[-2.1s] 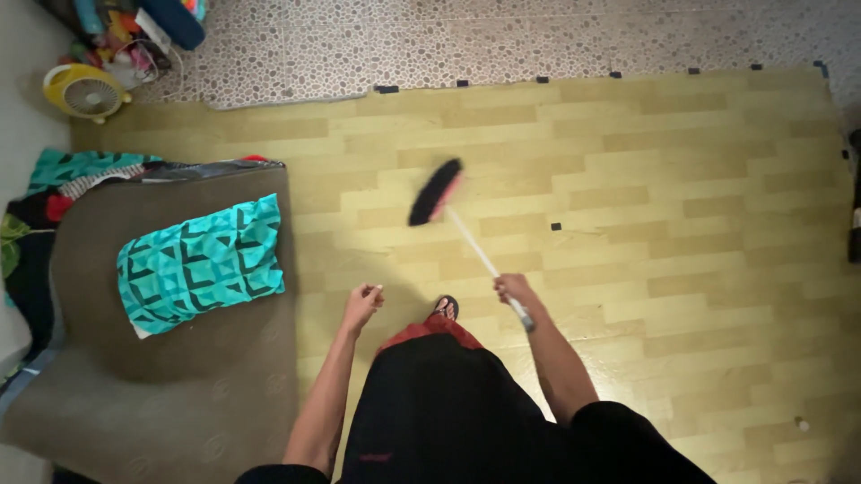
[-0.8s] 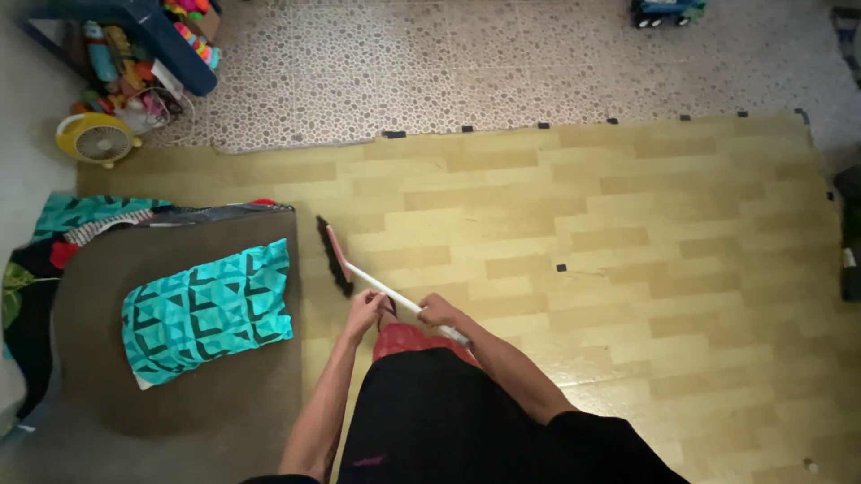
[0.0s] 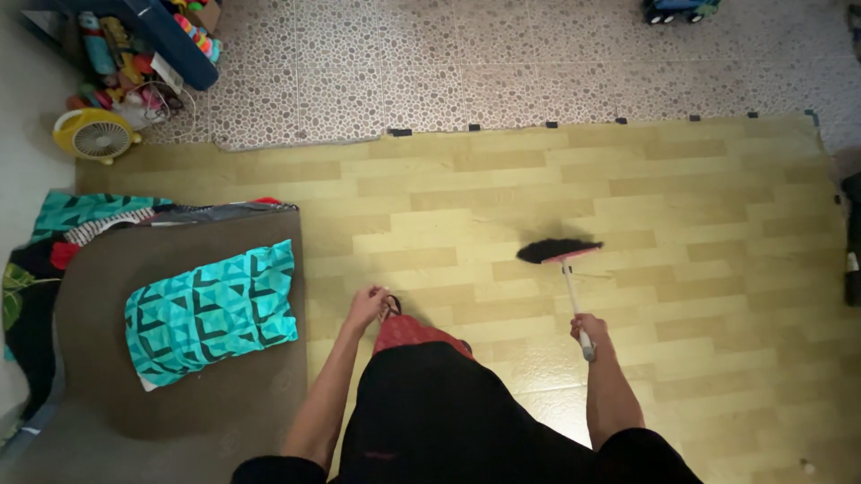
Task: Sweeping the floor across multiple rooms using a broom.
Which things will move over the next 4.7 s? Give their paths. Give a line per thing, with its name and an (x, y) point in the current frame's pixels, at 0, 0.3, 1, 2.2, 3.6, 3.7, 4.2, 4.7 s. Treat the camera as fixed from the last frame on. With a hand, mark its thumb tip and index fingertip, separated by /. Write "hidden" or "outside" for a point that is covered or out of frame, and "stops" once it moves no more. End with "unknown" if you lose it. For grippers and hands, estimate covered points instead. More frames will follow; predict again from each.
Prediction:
black-bristled broom with white handle: (570, 286) (539, 268) (390, 247) (425, 218) (587, 259) (579, 248) (416, 196) (464, 177)
left hand: (389, 285)/(390, 291) (384, 284)/(386, 291) (369, 262)/(369, 268) (359, 249)/(359, 255) (409, 217)/(409, 225) (417, 217)/(415, 225) (424, 206)/(421, 216) (424, 200)/(422, 208)
right hand: (576, 316)/(571, 315) (537, 315)/(537, 320) (430, 289)/(429, 292) (455, 283)/(451, 276) (583, 280)/(576, 279) (564, 284)/(560, 284) (458, 256)/(458, 249) (492, 218)/(487, 214)

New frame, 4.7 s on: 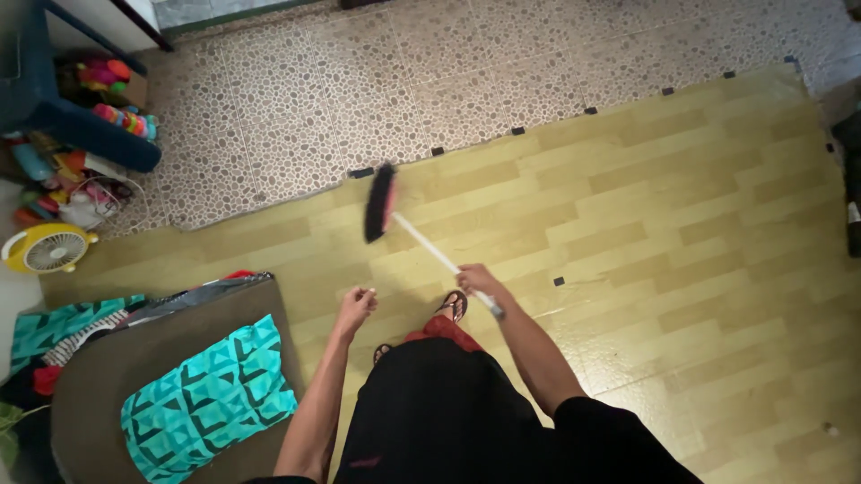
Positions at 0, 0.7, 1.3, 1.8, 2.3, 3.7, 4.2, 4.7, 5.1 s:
black-bristled broom with white handle: (418, 237) (593, 269) (511, 220) (426, 217) (552, 228) (462, 190) (584, 244) (561, 203) (436, 157)
left hand: (375, 286)/(376, 292) (414, 264)/(413, 267) (428, 250)/(428, 258) (425, 224)/(426, 232) (433, 205)/(433, 214) (416, 184)/(416, 189) (431, 177)/(430, 184) (432, 172)/(427, 181) (435, 157)/(431, 166)
right hand: (456, 276)/(451, 271) (602, 303)/(601, 307) (527, 275)/(525, 275) (458, 257)/(454, 255) (568, 273)/(563, 275) (490, 237)/(487, 238) (586, 277)/(585, 281) (548, 254)/(554, 248) (466, 211)/(463, 206)

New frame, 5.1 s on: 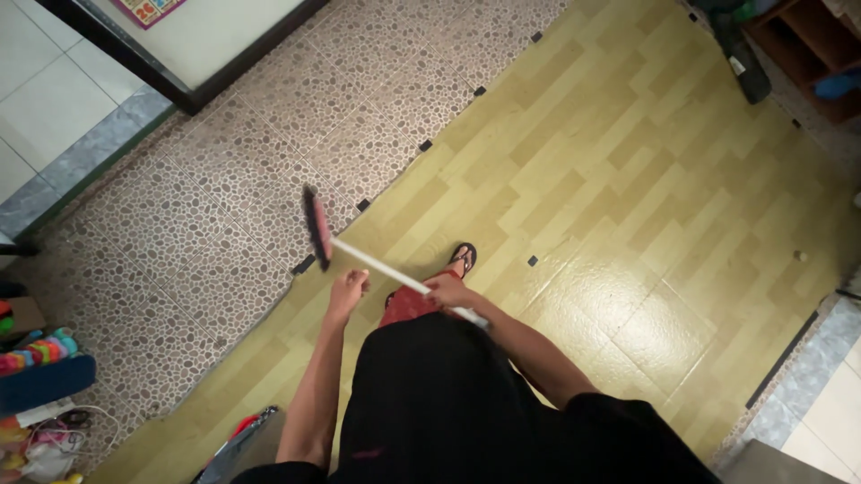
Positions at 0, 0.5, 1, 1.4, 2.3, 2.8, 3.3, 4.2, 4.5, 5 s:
black-bristled broom with white handle: (367, 259) (444, 224) (563, 233) (509, 183) (524, 180) (617, 222) (523, 136) (624, 207) (592, 148) (541, 138)
left hand: (367, 269)/(368, 275) (370, 247)/(372, 253) (392, 223)/(392, 230) (402, 219)/(401, 226) (431, 188)/(430, 194) (460, 169)/(458, 175) (487, 145)/(484, 152) (483, 134)/(481, 141) (489, 136)/(486, 143) (485, 125)/(483, 131)
right hand: (423, 296)/(417, 290) (489, 265)/(483, 262) (572, 263)/(569, 267) (522, 251)/(524, 240) (548, 227)/(543, 221) (618, 249)/(611, 250) (544, 197)/(541, 201) (614, 232)/(607, 232) (582, 204)/(586, 199) (551, 185)/(545, 184)

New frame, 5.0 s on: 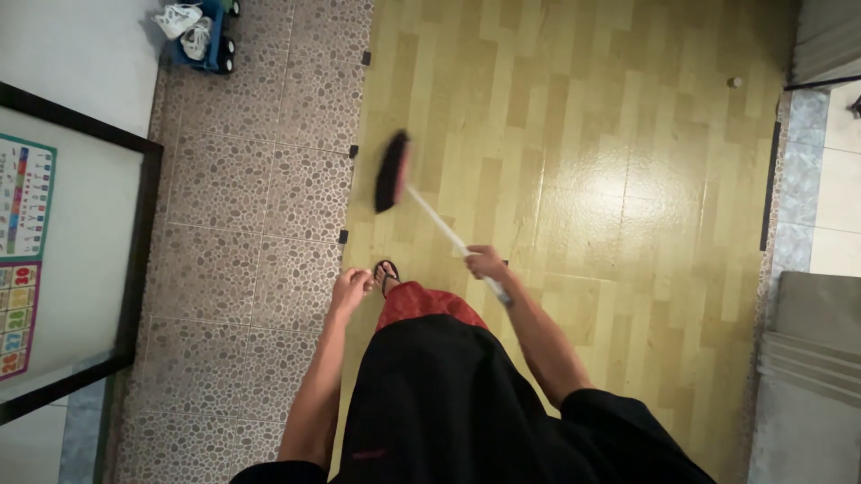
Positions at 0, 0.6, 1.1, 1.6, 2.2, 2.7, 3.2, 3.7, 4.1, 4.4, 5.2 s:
black-bristled broom with white handle: (429, 211) (545, 217) (396, 189) (458, 208) (521, 188) (382, 142) (480, 139) (573, 154) (498, 89) (419, 104) (564, 143)
left hand: (369, 269)/(371, 271) (372, 249)/(373, 254) (370, 237)/(371, 243) (358, 232)/(359, 238) (359, 210)/(361, 215) (371, 174)/(371, 182) (388, 157)/(388, 165) (411, 140)/(411, 149) (415, 137)/(415, 145) (412, 131)/(412, 138) (410, 109)/(411, 118)
right hand: (467, 253)/(463, 249) (549, 244)/(541, 246) (440, 254)/(439, 239) (492, 256)/(486, 254) (522, 228)/(511, 235) (425, 193)/(419, 189) (514, 184)/(505, 187) (577, 192)/(569, 191) (522, 158)/(520, 151) (462, 156)/(456, 153) (578, 185)/(572, 183)

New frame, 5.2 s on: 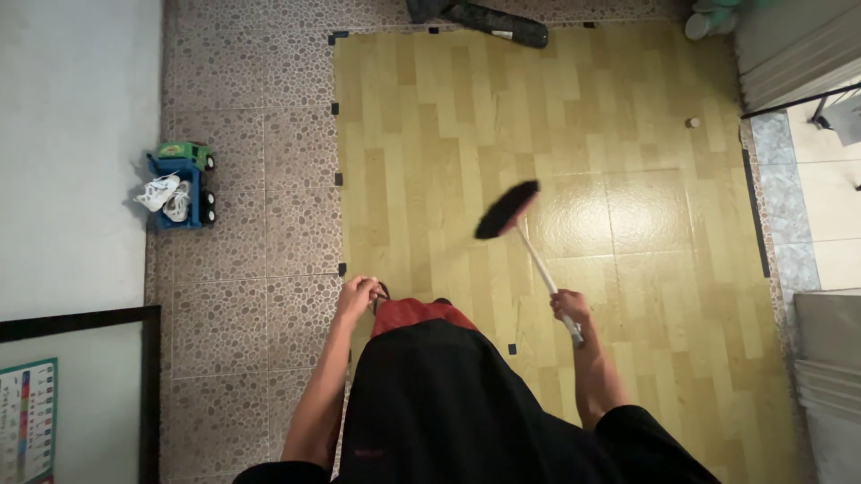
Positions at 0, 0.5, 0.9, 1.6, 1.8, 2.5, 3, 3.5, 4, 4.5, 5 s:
black-bristled broom with white handle: (533, 253) (494, 228) (379, 245) (533, 252) (552, 255) (370, 208) (457, 215) (521, 247) (414, 191) (392, 185) (522, 205)
left hand: (375, 276)/(378, 282) (370, 274)/(373, 278) (366, 272)/(368, 276) (364, 264)/(367, 267) (365, 262)/(368, 266) (355, 255)/(357, 260) (350, 245)/(352, 250) (353, 234)/(354, 241) (350, 231)/(351, 236) (346, 213)/(348, 217) (369, 180)/(369, 188)
right hand: (557, 293)/(550, 290) (513, 282)/(515, 271) (428, 284)/(424, 278) (559, 289)/(555, 292) (563, 287)/(558, 289) (414, 256)/(411, 248) (485, 261)/(482, 257) (526, 285)/(521, 282) (445, 250)/(444, 244) (427, 229)/(422, 229) (527, 243)/(524, 244)

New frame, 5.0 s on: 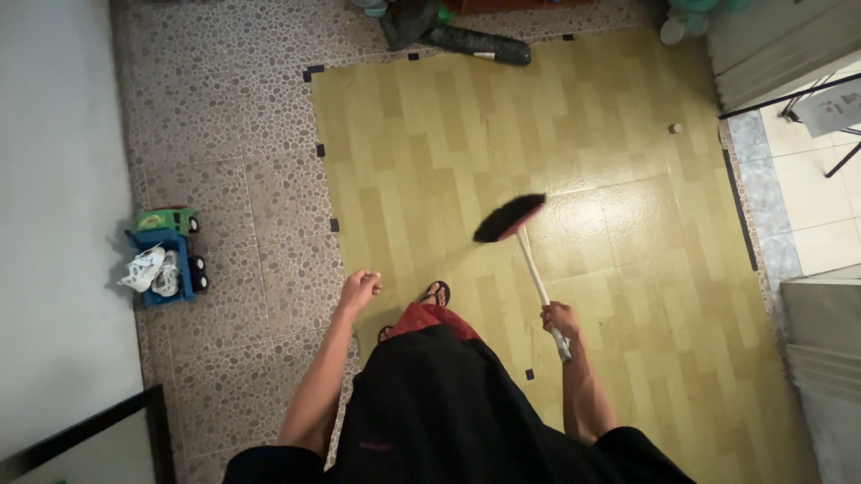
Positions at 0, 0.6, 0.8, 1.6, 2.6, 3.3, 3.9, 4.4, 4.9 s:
black-bristled broom with white handle: (531, 263) (423, 222) (393, 241) (537, 243) (404, 201) (539, 239) (447, 168) (396, 185) (522, 215)
left hand: (380, 270)/(380, 275) (393, 255)/(392, 259) (389, 257)/(387, 262) (400, 237)/(400, 242) (373, 216)/(373, 222) (381, 206)/(380, 213) (373, 205)/(373, 212) (354, 193)/(354, 199) (357, 181)/(357, 187)
right hand: (542, 304)/(538, 303) (463, 278)/(462, 269) (432, 284)/(429, 270) (543, 284)/(540, 282) (431, 242)/(429, 237) (536, 278)/(537, 277) (465, 234)/(466, 222) (427, 229)/(424, 225) (530, 251)/(524, 251)

